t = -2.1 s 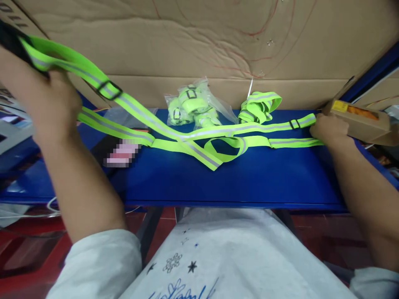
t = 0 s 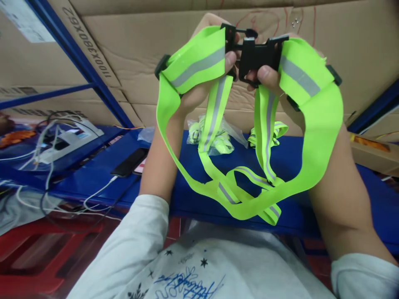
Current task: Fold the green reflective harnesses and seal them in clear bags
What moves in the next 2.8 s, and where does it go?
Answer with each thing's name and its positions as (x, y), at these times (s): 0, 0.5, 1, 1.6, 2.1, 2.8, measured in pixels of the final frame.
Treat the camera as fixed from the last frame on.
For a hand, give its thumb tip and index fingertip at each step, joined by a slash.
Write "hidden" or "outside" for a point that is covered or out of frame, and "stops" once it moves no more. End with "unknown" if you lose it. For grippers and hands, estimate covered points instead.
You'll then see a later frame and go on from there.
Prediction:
left hand: (223, 54)/(234, 38) (240, 75)/(226, 61) (241, 86)/(238, 85) (224, 100)/(245, 68) (250, 85)/(255, 76) (251, 95)/(259, 66)
right hand: (261, 72)/(265, 57) (264, 70)/(262, 66) unknown

